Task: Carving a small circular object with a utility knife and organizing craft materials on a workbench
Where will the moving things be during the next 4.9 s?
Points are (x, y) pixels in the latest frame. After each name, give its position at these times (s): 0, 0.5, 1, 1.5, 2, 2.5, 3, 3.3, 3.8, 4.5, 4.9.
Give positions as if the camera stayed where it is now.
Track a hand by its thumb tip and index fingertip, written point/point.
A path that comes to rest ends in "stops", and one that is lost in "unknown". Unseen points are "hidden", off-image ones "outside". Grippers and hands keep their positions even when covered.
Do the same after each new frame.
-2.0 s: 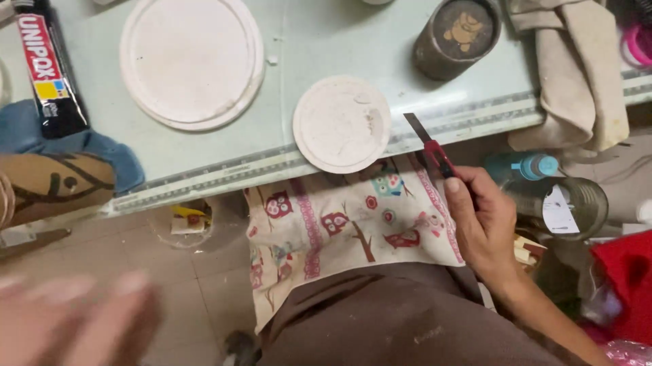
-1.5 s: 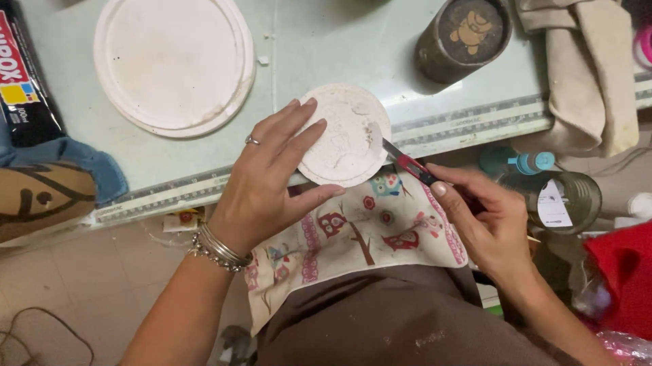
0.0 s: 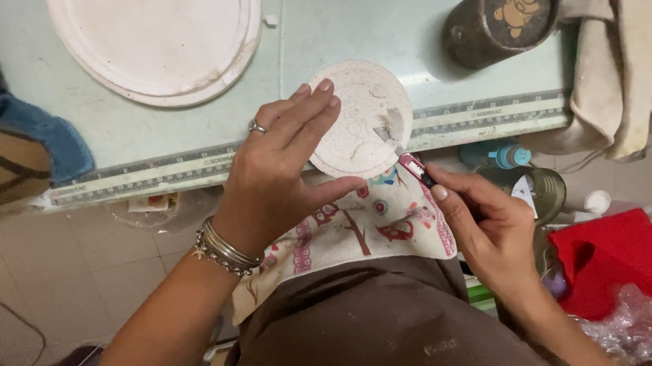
dark red utility knife: (417, 170) (418, 174) (426, 173) (425, 181) (424, 187) (427, 173) (424, 168) (427, 168) (424, 172) (432, 171) (453, 176)
thin white scrap: hidden hidden hidden hidden (394, 128) (394, 129) (391, 128) (392, 130) (390, 134) (380, 150) (383, 136)
left hand: (367, 186)/(337, 105) (372, 185)/(338, 108) (386, 181)/(343, 114) (385, 180)/(342, 116) (384, 181)/(341, 116) (384, 181)/(342, 115) (381, 179)/(342, 112) (380, 179)/(341, 113) (381, 180)/(342, 114) (383, 180)/(342, 114) (391, 171)/(342, 113)
right hand: (439, 197)/(434, 173) (441, 201)/(432, 175) (446, 199)/(437, 174) (444, 210)/(437, 184) (444, 214)/(438, 189) (449, 203)/(447, 178) (449, 192)/(441, 167) (450, 192)/(444, 168) (449, 196)/(440, 173) (457, 195)/(448, 172) (474, 206)/(471, 178)

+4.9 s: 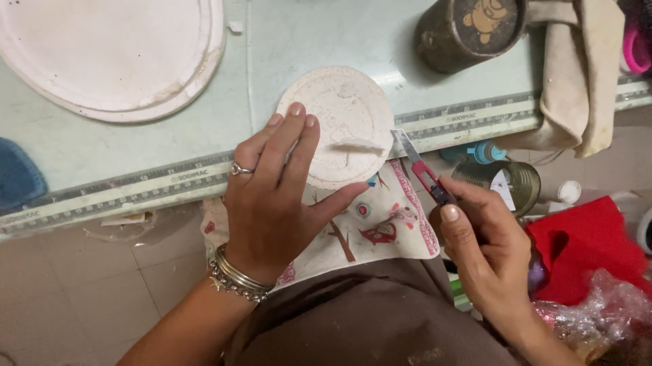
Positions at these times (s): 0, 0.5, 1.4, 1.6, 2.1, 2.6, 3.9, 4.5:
dark red utility knife: (430, 182) (435, 182) (412, 172) (411, 178) (411, 176) (408, 180) (406, 187) (405, 189)
thin white scrap: (357, 145) (357, 145) (357, 145) (357, 145) (362, 133) stops
left hand: (367, 180)/(313, 122) (370, 182)/(316, 122) (376, 188)/(330, 140) stops
right hand: (451, 212)/(448, 183) (453, 210)/(451, 183) (430, 203)/(426, 178) (429, 211)/(425, 186) (427, 207)/(422, 181) (426, 213)/(419, 188) (422, 217)/(416, 195) (427, 220)/(417, 194)

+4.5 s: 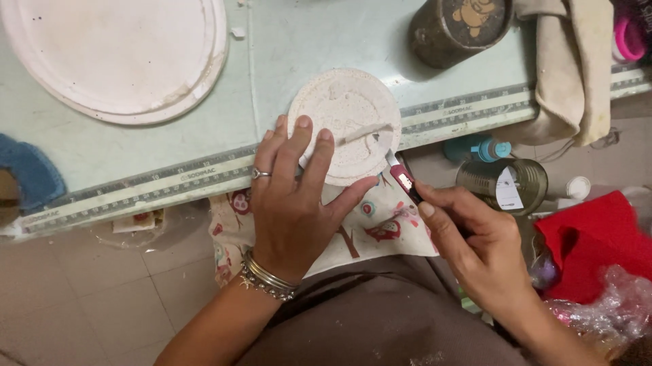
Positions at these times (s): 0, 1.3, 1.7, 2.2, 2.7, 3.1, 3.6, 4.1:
dark red utility knife: (404, 182) (438, 154) (409, 154) (391, 136) (389, 134) (381, 143) (386, 144) (387, 149)
thin white scrap: (363, 133) (309, 136) (299, 106) (304, 93) (331, 84) (337, 86) (337, 93) (335, 96)
left hand: (376, 179)/(327, 136) (336, 165)/(291, 104) (365, 177)/(313, 105) (355, 183)/(316, 98) (341, 185)/(339, 95) (357, 203)/(340, 95) (356, 199)/(337, 97) (353, 198)/(335, 100)
right hand: (426, 211)/(416, 187) (455, 177)/(450, 144) (423, 173)/(419, 150) (422, 160)/(402, 135) (435, 140)/(398, 130) (425, 144)/(392, 136) (464, 127)/(396, 140) (439, 147)/(392, 147)

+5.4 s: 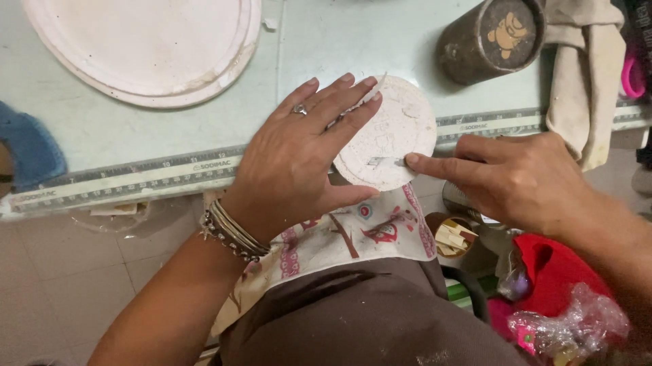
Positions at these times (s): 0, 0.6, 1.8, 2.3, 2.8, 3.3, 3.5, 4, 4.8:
small white plaster disc: (383, 133) (388, 132) (382, 120) stops
dark red utility knife: (401, 162) (407, 189) (415, 182) (403, 187) (383, 195) (428, 133) stops
thin white scrap: (369, 95) (372, 94) (145, 159) hidden outside (36, 218) (127, 232) hidden outside
teal utility knife: hidden hidden outside outside (150, 190) (272, 183) (303, 196) (397, 200) (343, 272)
left hand: (380, 198)/(377, 98) (380, 199)/(381, 98) (199, 192)/(165, 150) unknown
right hand: (450, 168)/(413, 160) (458, 189)/(419, 179) (425, 199)/(410, 161) unknown

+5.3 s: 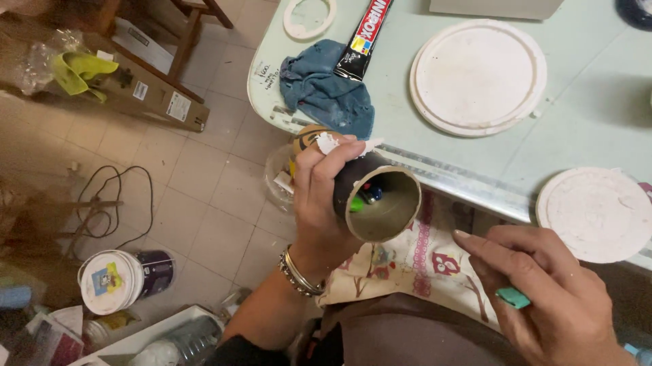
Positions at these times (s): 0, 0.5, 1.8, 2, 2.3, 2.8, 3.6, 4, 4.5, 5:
thin white scrap: (344, 143) (343, 143) hidden hidden hidden hidden (412, 124) (419, 132) stops
teal utility knife: (512, 298) (497, 309) (413, 216) (434, 200) (449, 202) (452, 172) (499, 126) (457, 152) (468, 170) (641, 151)
mafia.dog cardboard tube: (359, 185) (360, 188) (318, 102) (335, 77) (322, 104) (321, 112) (325, 113) (338, 110) stops
orange scraper: hidden hidden hidden (447, 137) (455, 131) (462, 128) (482, 104) (464, 111) (473, 115) (473, 115)
bright green utility knife: (357, 203) (347, 205) (427, 166) (436, 162) (428, 156) (424, 160) (434, 160) (438, 165) (431, 176) (426, 175)
clear pen with black tip: hidden hidden hidden hidden hidden (432, 139) (452, 142) (443, 143) (445, 145) (548, 138)
red and black cutter: (371, 192) (363, 191) hidden hidden (414, 121) (414, 118) (423, 121) stops
left hand: (381, 186)/(355, 147) (385, 195)/(355, 147) (400, 129)/(426, 93) (407, 108)/(428, 81) (363, 115)/(390, 96) (350, 126)/(384, 98) (402, 155)/(418, 135) (421, 138)/(417, 145) (416, 135)/(409, 150) (419, 135)/(406, 147)
right hand: (497, 270)/(465, 242) (492, 295)/(451, 253) (421, 207)/(413, 167) (438, 206)/(451, 155) (461, 200)/(468, 155) (483, 168)/(471, 152) (521, 125)/(520, 109) (477, 150)/(475, 136) (502, 159)/(491, 142) (576, 148)/(585, 132)

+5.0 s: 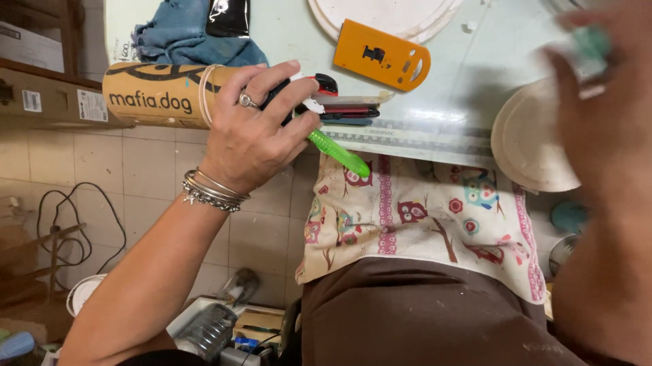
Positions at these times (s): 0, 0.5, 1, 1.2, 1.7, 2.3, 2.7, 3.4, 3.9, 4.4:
thin white scrap: (311, 102) (311, 102) (310, 104) (312, 103) (311, 102) (312, 100) (312, 85) (319, 64) (317, 64) (299, 30)
teal utility knife: (590, 46) (376, 121) (426, 104) (384, 124) (439, 150) (453, 181) (510, 208) (530, 152) (479, 93) (504, 56)
bright green utility knife: (337, 153) (336, 152) (343, 152) (346, 149) (346, 149) (345, 146) (347, 128) (355, 97) (360, 95) (346, 97)
clear pen with black tip: (472, 63) (633, 8) stops
dark red utility knife: (349, 110) (344, 104) (355, 110) (347, 114) (395, 122) (429, 157) (480, 185) (559, 92) outside (388, 68)
translucent blade case: (354, 99) (342, 92) (378, 83) (378, 83) (378, 83) (378, 83) (378, 83) (378, 83) (378, 83) hidden
red and black cutter: (325, 85) (325, 85) (325, 85) (325, 85) (325, 85) (325, 85) (325, 85) (325, 85) (325, 85) (314, 72)
left hand: (314, 106)/(306, 122) (317, 105)/(303, 119) (316, 108)/(302, 121) (317, 107)/(304, 117) (318, 106)/(301, 119) (315, 101)/(303, 115) (322, 104)/(308, 97) (339, 103)/(319, 74) (338, 99)/(322, 71) (308, 131)/(302, 38)
right hand: (511, 68)/(518, 45) (386, 122)/(376, 93) (432, 102)/(425, 98) (383, 125)/(372, 102) (420, 157)/(440, 138) (438, 190)/(424, 190) (486, 200)/(488, 222) (522, 147)/(510, 123) outside (374, 106)/(414, 74)

